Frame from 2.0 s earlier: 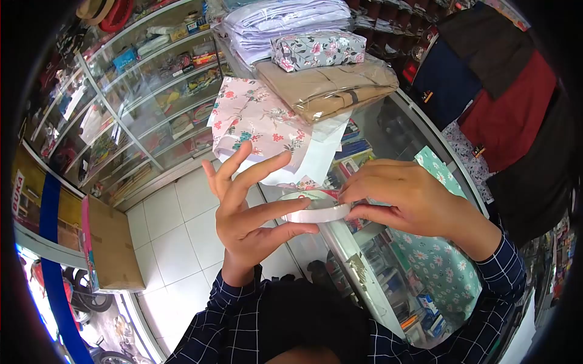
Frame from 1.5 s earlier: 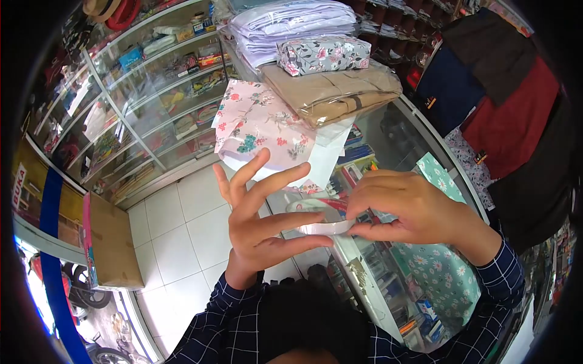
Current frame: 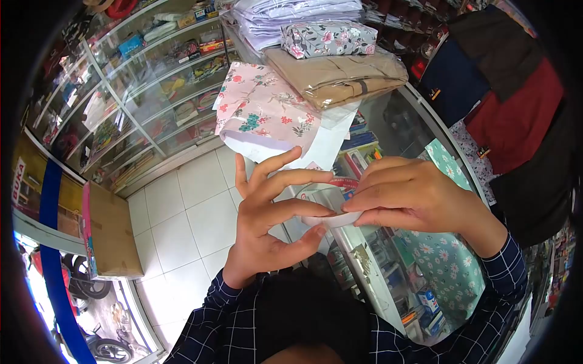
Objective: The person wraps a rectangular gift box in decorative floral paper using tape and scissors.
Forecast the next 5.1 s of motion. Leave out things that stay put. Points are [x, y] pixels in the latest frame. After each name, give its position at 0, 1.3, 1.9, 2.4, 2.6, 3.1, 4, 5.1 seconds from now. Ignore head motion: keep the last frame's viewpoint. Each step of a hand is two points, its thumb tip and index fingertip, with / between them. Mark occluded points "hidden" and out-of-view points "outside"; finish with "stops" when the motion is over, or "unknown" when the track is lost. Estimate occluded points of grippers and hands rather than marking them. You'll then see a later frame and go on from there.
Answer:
roll of clear tape: [332, 203] [352, 190] [351, 189] [351, 186] [351, 186] [351, 188] [352, 205] [356, 232]
left hand: [315, 229]/[324, 224] [330, 220]/[332, 213] [332, 220]/[335, 208] [323, 214]/[332, 204] [325, 213]/[333, 204] [323, 215]/[332, 205] [327, 223]/[323, 216] [310, 203]/[305, 208]
right hand: [362, 226]/[355, 210] [370, 220]/[361, 211] [369, 220]/[358, 209] [367, 221]/[356, 208] [365, 220]/[358, 209] [367, 222]/[361, 211] [361, 225]/[343, 203] [360, 211]/[350, 197]

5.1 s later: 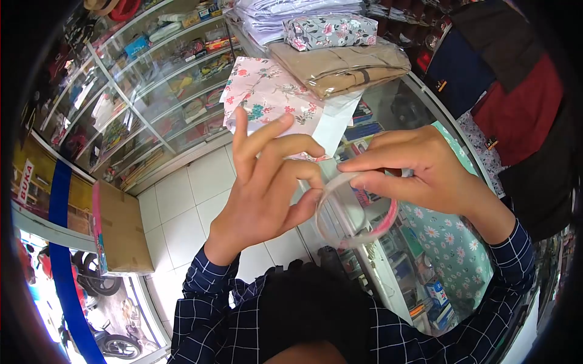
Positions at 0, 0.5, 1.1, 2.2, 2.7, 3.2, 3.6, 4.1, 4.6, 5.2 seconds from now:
roll of clear tape: [357, 209] [361, 216] [342, 173] [428, 109] [483, 152] [523, 282] [439, 343] [437, 337] stops
black and green scissors: hidden hidden hidden hidden hidden [460, 363] [460, 363] [460, 363] outside outside
left hand: [312, 183]/[305, 186] [314, 211]/[297, 203] [218, 153]/[167, 168] [147, 153]/[131, 144] [377, 167]/[344, 82] [434, 170]/[412, 129] [334, 266]/[311, 244] [321, 317]/[304, 302] [330, 305]/[308, 276] [329, 293]/[308, 268]
right hand: [360, 188]/[349, 174] [361, 181]/[350, 171] [375, 161]/[356, 151] [433, 122]/[457, 117] [496, 188]/[496, 192] [514, 317]/[518, 314] outside outside outside outside/[331, 345]

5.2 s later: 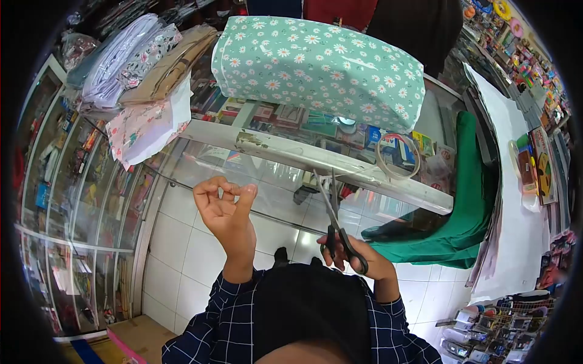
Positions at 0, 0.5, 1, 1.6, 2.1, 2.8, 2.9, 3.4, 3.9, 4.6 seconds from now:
black and green scissors: [335, 223] [353, 215] [352, 215] [367, 221] [442, 158] stops
strip of clear tape: hidden hidden hidden hidden [220, 153] [228, 186] [220, 187] [210, 196] [180, 191] [255, 36]
left hand: [249, 189]/[216, 183] [245, 188]/[214, 184] [242, 187]/[212, 184] [199, 199]/[166, 194] [210, 161]/[204, 139] [184, 140]/[199, 134] [179, 142]/[192, 138] [172, 139]/[182, 138] [129, 165]/[135, 148] [194, 26]/[168, 8]
right hand: [353, 266]/[319, 239] [357, 249]/[338, 231] [351, 247]/[338, 235] [410, 217]/[367, 259] [446, 175]/[454, 161] [254, 191]/[228, 198] [247, 201]/[226, 194] [221, 224]/[223, 206] [219, 229]/[227, 219] [343, 48]/[343, 47]

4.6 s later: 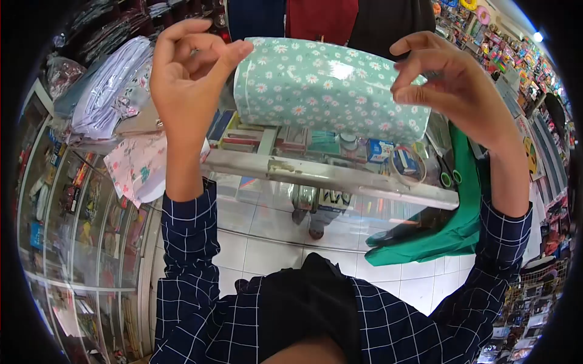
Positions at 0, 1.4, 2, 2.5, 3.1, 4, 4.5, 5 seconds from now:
green daisy wrapping paper around box: [330, 87] [337, 94] [337, 98] [334, 110] [337, 101] [337, 97] [337, 93] [338, 90]
strip of clear tape: [323, 68] [335, 20] [343, 38] [335, 44] [333, 33] [341, 34] [345, 27] [341, 39]
left hand: [243, 47]/[210, 21] [318, 87]/[312, 37] [327, 101]/[339, 39] [327, 106]/[331, 41] [331, 105]/[329, 35] [332, 105]/[336, 39] [337, 99]/[335, 35] [333, 94]/[331, 34]
right hand: [400, 88]/[399, 87] [366, 73]/[355, 26] [366, 100]/[349, 36] [341, 62]/[328, 36] [339, 51]/[328, 19] [355, 57]/[343, 24] [359, 50]/[346, 15] [365, 69]/[355, 33]

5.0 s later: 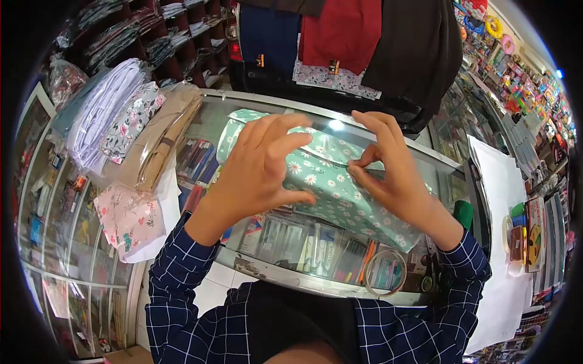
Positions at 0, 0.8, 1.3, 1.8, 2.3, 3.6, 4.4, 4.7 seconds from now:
green daisy wrapping paper around box: [323, 180] [329, 171] [327, 174] [335, 176] stops
strip of clear tape: [332, 125] [337, 118] [338, 131] [341, 164] [345, 163] [339, 164] stops
left hand: [310, 200]/[310, 132] [313, 191]/[317, 112] [309, 199]/[305, 120] [298, 122]/[291, 132] [307, 138]/[292, 141] [301, 150]/[283, 144] stops
right hand: [359, 167]/[354, 116] [343, 199]/[350, 119] [352, 194]/[359, 142] [391, 172]/[388, 177] [386, 177]/[384, 183] [376, 182]/[386, 187] [374, 178]/[393, 152] [375, 177]/[392, 154]

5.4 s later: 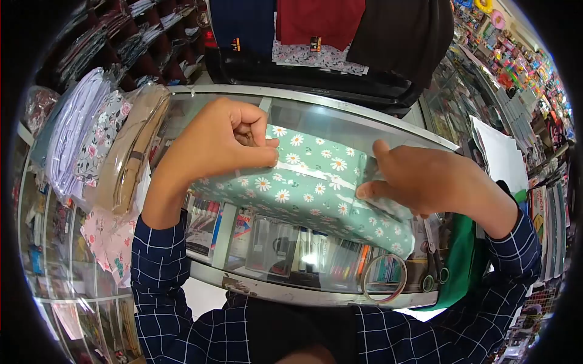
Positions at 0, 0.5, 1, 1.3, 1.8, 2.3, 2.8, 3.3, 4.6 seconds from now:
green daisy wrapping paper around box: [310, 184] [311, 184] [310, 184] [306, 184] [302, 183] [303, 179] [302, 175] [302, 177] [293, 173]
strip of clear tape: [316, 174] [318, 176] [306, 172] [311, 174] [309, 174] [310, 171] [309, 171] [304, 170] [289, 165]
left hand: [273, 157]/[249, 154] [273, 158]/[250, 154] [274, 154]/[249, 152] [276, 161]/[247, 155] [273, 169]/[235, 163] [273, 164]/[234, 154] [273, 163]/[237, 155] [272, 163]/[238, 154] [236, 158]/[188, 115]
right hand: [362, 191]/[399, 174] [375, 211]/[397, 176] [342, 196]/[337, 168] [348, 209]/[343, 182] [347, 210]/[344, 189] [354, 218]/[355, 189] [351, 223]/[347, 190] [346, 219]/[327, 182] [347, 221]/[328, 185]

